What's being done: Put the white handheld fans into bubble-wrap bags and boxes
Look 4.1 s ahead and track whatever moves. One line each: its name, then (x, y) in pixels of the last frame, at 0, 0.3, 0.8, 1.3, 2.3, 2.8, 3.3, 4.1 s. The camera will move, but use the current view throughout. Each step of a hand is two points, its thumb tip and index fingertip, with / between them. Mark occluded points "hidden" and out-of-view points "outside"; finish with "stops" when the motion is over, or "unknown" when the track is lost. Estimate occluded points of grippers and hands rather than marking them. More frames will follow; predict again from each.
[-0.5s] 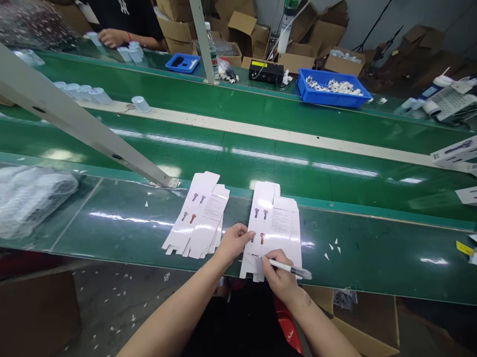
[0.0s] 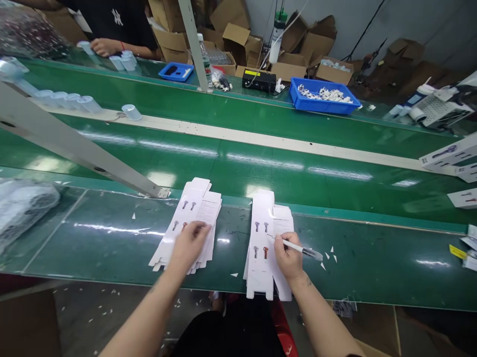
white marker pen: (297, 248) (294, 245) (285, 279) (316, 271) (300, 272) (284, 282) (296, 249) (283, 285)
flat white fan box: (269, 244) (269, 244) (267, 240) (254, 238) (189, 224) (189, 224) hidden hidden
flat white fan box: hidden hidden hidden (282, 245) (269, 243) (267, 242) (193, 226) (195, 226)
left hand: (210, 226)/(206, 227) (256, 242)/(252, 248) (249, 234)/(246, 239) (240, 227)/(239, 231) (252, 241)/(247, 246) (253, 240)/(246, 244) (204, 225)/(200, 231) (256, 246)/(249, 250)
right hand: (278, 236)/(279, 240) (277, 235)/(278, 240) (262, 269)/(262, 273) (295, 253)/(294, 254) (275, 258)/(276, 262) (264, 270)/(265, 276) (278, 239)/(279, 244) (264, 272)/(265, 279)

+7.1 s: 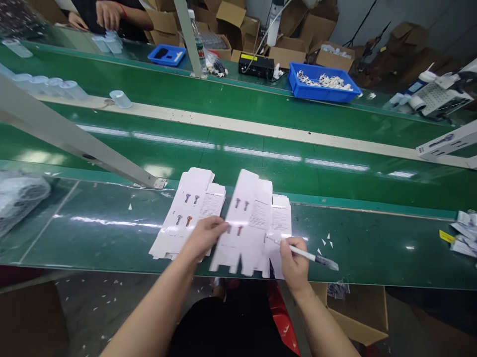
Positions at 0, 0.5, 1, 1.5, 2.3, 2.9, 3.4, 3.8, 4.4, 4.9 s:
white marker pen: (307, 256) (291, 232) (284, 263) (297, 233) (281, 264) (295, 236) (296, 240) (278, 263) (293, 235) (297, 256)
flat white fan box: (214, 220) (191, 216) (191, 216) hidden hidden hidden hidden hidden hidden hidden
flat white fan box: (277, 229) (268, 230) (269, 227) (196, 217) (189, 217) hidden hidden hidden hidden hidden
flat white fan box: hidden hidden hidden (267, 230) (265, 227) (189, 218) (188, 217) (188, 217) hidden hidden
flat white fan box: hidden hidden hidden hidden hidden (267, 229) (266, 227) (266, 226) (184, 215) (184, 215)
right hand: (280, 242)/(281, 246) (275, 223)/(276, 226) (264, 253)/(264, 259) (281, 223)/(282, 228) (262, 254)/(262, 259) (278, 226)/(279, 229) (276, 230)/(276, 231) (260, 255)/(259, 258) (276, 225)/(277, 227) (274, 243)/(274, 245)

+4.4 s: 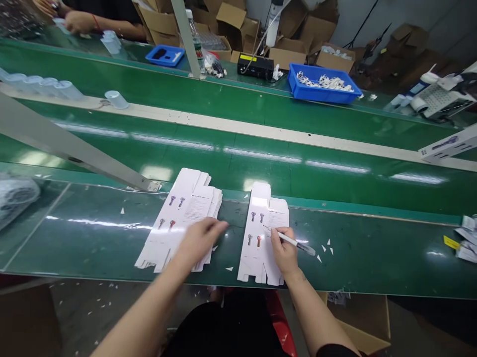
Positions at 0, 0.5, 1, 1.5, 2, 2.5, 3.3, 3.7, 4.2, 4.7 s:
white marker pen: (292, 242) (296, 266) (293, 270) (291, 241) (282, 275) (303, 251) (285, 268) (314, 256) (288, 236) (283, 273)
flat white fan box: (264, 234) (262, 232) (258, 234) (185, 223) (185, 223) (185, 223) hidden hidden hidden hidden
flat white fan box: hidden hidden hidden (266, 234) (266, 233) (215, 226) (175, 222) (175, 222) hidden hidden
flat white fan box: hidden hidden hidden hidden hidden (265, 233) (265, 232) (234, 225) (181, 220) (181, 220)
left hand: (220, 223)/(217, 226) (247, 235)/(243, 238) (238, 234)/(232, 238) (242, 235)/(238, 236) (249, 238)/(245, 241) (205, 229)/(198, 231) (251, 238)/(246, 240) (222, 229)/(216, 232) (249, 239)/(244, 239) (249, 239)/(245, 242)
right hand: (274, 231)/(276, 233) (272, 251)/(272, 253) (270, 256)/(270, 260) (274, 230)/(275, 232) (262, 263)/(262, 268) (282, 240)/(283, 245) (265, 259)/(265, 264) (285, 244)/(285, 247) (272, 229)/(274, 233) (263, 262)/(265, 267)

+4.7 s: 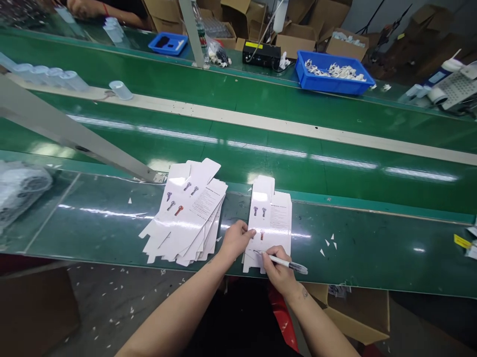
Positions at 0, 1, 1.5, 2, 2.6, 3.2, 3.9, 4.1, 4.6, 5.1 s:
white marker pen: (285, 264) (289, 228) (286, 259) (311, 242) (290, 226) (282, 255) (291, 224) (289, 223) (285, 253) (315, 247)
flat white fan box: (268, 225) (177, 207) (177, 207) (177, 207) hidden hidden hidden hidden hidden hidden
flat white fan box: hidden (267, 223) (268, 221) (237, 217) (179, 206) (179, 206) hidden hidden hidden hidden
flat white fan box: hidden hidden hidden (272, 224) (267, 222) (268, 221) (184, 201) stops
left hand: (252, 231)/(247, 233) (255, 231)/(249, 232) (252, 228)/(247, 233) (224, 221)/(217, 225) (251, 227)/(247, 231) (250, 228)/(246, 233) (165, 205)/(157, 212) (230, 219)/(227, 222) (251, 226)/(247, 231) (246, 223)/(245, 222)
right hand: (265, 254)/(267, 258) (275, 220)/(278, 222) (266, 250)/(267, 253) (287, 232)/(288, 235) (275, 219)/(277, 221) (263, 245)/(264, 249) (275, 215)/(277, 218) (274, 215)/(276, 219) (267, 244)/(268, 248) (288, 233)/(288, 237)

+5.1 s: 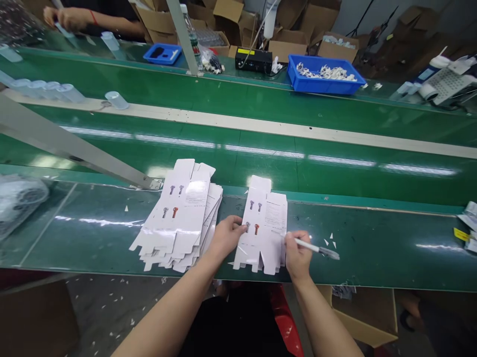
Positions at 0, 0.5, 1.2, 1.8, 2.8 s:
white marker pen: (313, 248) (287, 225) (285, 256) (314, 233) (293, 249)
flat white fan box: (262, 224) (169, 208) (169, 208) (169, 208) hidden
flat white fan box: hidden (265, 224) (265, 223) (233, 226) (165, 211)
left hand: (243, 226)/(242, 226) (197, 218)/(195, 221) (249, 233)/(246, 235) (216, 225)/(209, 224) (247, 231)/(247, 231)
right hand: (286, 235)/(286, 238) (271, 217)/(273, 220) (264, 248)/(265, 252) (292, 222)/(293, 226) (274, 239)/(276, 243)

